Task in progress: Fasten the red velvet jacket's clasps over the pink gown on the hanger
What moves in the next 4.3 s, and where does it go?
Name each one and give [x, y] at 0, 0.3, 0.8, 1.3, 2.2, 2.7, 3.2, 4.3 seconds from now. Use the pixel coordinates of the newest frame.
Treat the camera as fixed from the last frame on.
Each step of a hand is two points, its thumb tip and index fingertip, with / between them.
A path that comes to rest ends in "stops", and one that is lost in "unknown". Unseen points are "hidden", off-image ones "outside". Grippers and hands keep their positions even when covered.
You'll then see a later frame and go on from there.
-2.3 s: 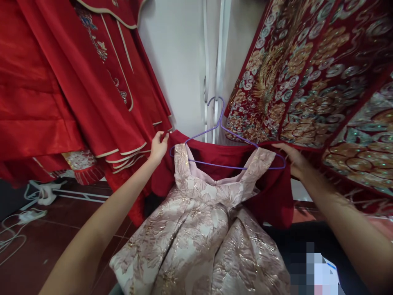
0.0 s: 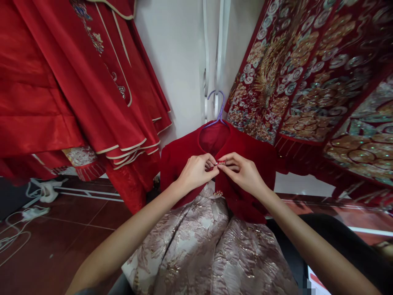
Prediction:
red velvet jacket: [219, 160] [219, 160] [218, 163] [217, 161] [217, 167] [217, 167] [216, 166] [217, 170]
left hand: [217, 169]/[217, 167] [217, 169]/[218, 168] [221, 184]/[218, 165] [211, 174]/[216, 167] [186, 182]/[184, 177] [190, 181]/[189, 175] [190, 181]/[189, 177] [203, 216]/[208, 213]
right hand: [221, 167]/[220, 163] [220, 167]/[221, 161] [221, 185]/[227, 160] [244, 181]/[235, 173] [197, 182]/[193, 177] [193, 177]/[188, 174] [195, 177]/[192, 173] [229, 198]/[230, 193]

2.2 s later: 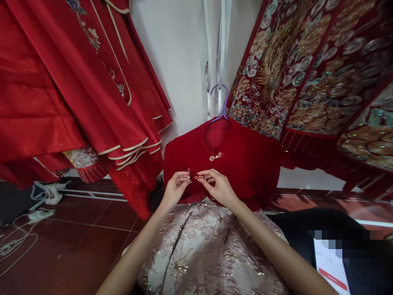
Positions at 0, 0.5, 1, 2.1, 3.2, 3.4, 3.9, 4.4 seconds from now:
left hand: [190, 180]/[188, 175] [195, 178]/[193, 173] [195, 179]/[193, 175] [209, 214]/[214, 210] [203, 200]/[208, 194] [206, 202]/[209, 196] [204, 202]/[206, 201] [207, 200]/[203, 199]
right hand: [202, 179]/[198, 175] [198, 175]/[192, 172] [200, 175]/[196, 171] [235, 195]/[236, 190] [217, 203]/[215, 195] [214, 203]/[215, 196] [215, 195]/[218, 192] [208, 196]/[209, 194]

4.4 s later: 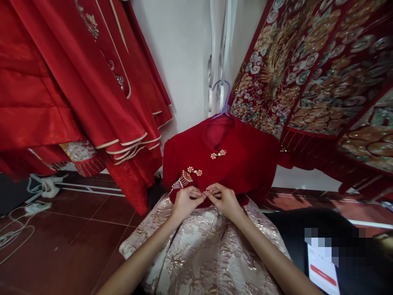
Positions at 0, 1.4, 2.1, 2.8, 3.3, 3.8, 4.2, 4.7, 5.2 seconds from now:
red velvet jacket: [220, 164] [219, 163] [220, 166] [221, 165] [221, 165] [222, 166] [220, 168] [225, 141] [224, 140]
left hand: [205, 198]/[202, 196] [205, 198]/[202, 198] [196, 174]/[196, 172] [195, 171]/[196, 171] [219, 155]/[220, 152] [223, 156]/[222, 157] [209, 165]/[208, 166] [182, 150]/[179, 146] [186, 149]/[181, 133]
right hand: [207, 193]/[207, 191] [208, 195]/[209, 192] [220, 213]/[223, 207] [224, 202]/[226, 201] [231, 198]/[229, 198] [236, 182]/[235, 182] [210, 151]/[209, 144] [258, 146]/[259, 132] [259, 154]/[265, 149]

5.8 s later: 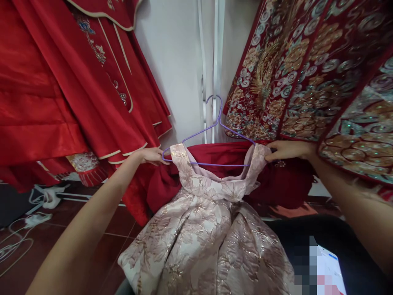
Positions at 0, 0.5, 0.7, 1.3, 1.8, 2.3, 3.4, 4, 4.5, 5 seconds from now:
red velvet jacket: [220, 157] [226, 172] [226, 172] [226, 172] [226, 172] [226, 172] [226, 172] [226, 172] [218, 171] [221, 156]
left hand: [169, 164]/[172, 159] [182, 146]/[182, 145] [170, 146]/[170, 147] [213, 173]/[210, 174] [212, 176]/[211, 178] [214, 177]/[213, 179] [160, 153]/[162, 154] [183, 139]/[183, 138] [180, 182]/[180, 174] [173, 150]/[169, 142]

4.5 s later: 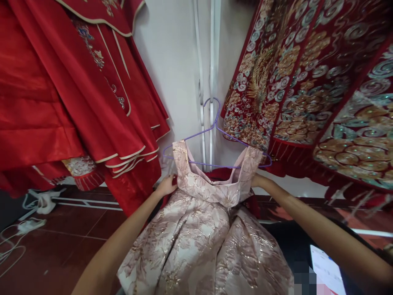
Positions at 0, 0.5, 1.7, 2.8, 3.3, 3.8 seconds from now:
red velvet jacket: [216, 175] [219, 159] [222, 161] [216, 156] [214, 166] [215, 167]
left hand: [179, 185]/[179, 178] [171, 154]/[168, 146] [172, 160]/[171, 155] [191, 159]/[188, 163] [204, 173]/[201, 171] [204, 170]/[206, 167]

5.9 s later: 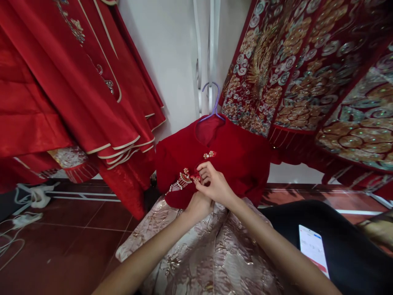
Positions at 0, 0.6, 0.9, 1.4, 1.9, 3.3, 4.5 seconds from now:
left hand: [212, 198]/[218, 191] [183, 183]/[182, 178] [190, 184]/[187, 174] [189, 178]/[187, 171] [188, 174]/[186, 169] [197, 195]/[195, 187] [195, 192]/[195, 190]
right hand: [197, 183]/[199, 171] [198, 175]/[194, 169] [199, 175]/[193, 169] [193, 172]/[188, 168] [193, 170]/[189, 167] [207, 200]/[208, 198] [202, 190]/[206, 189]

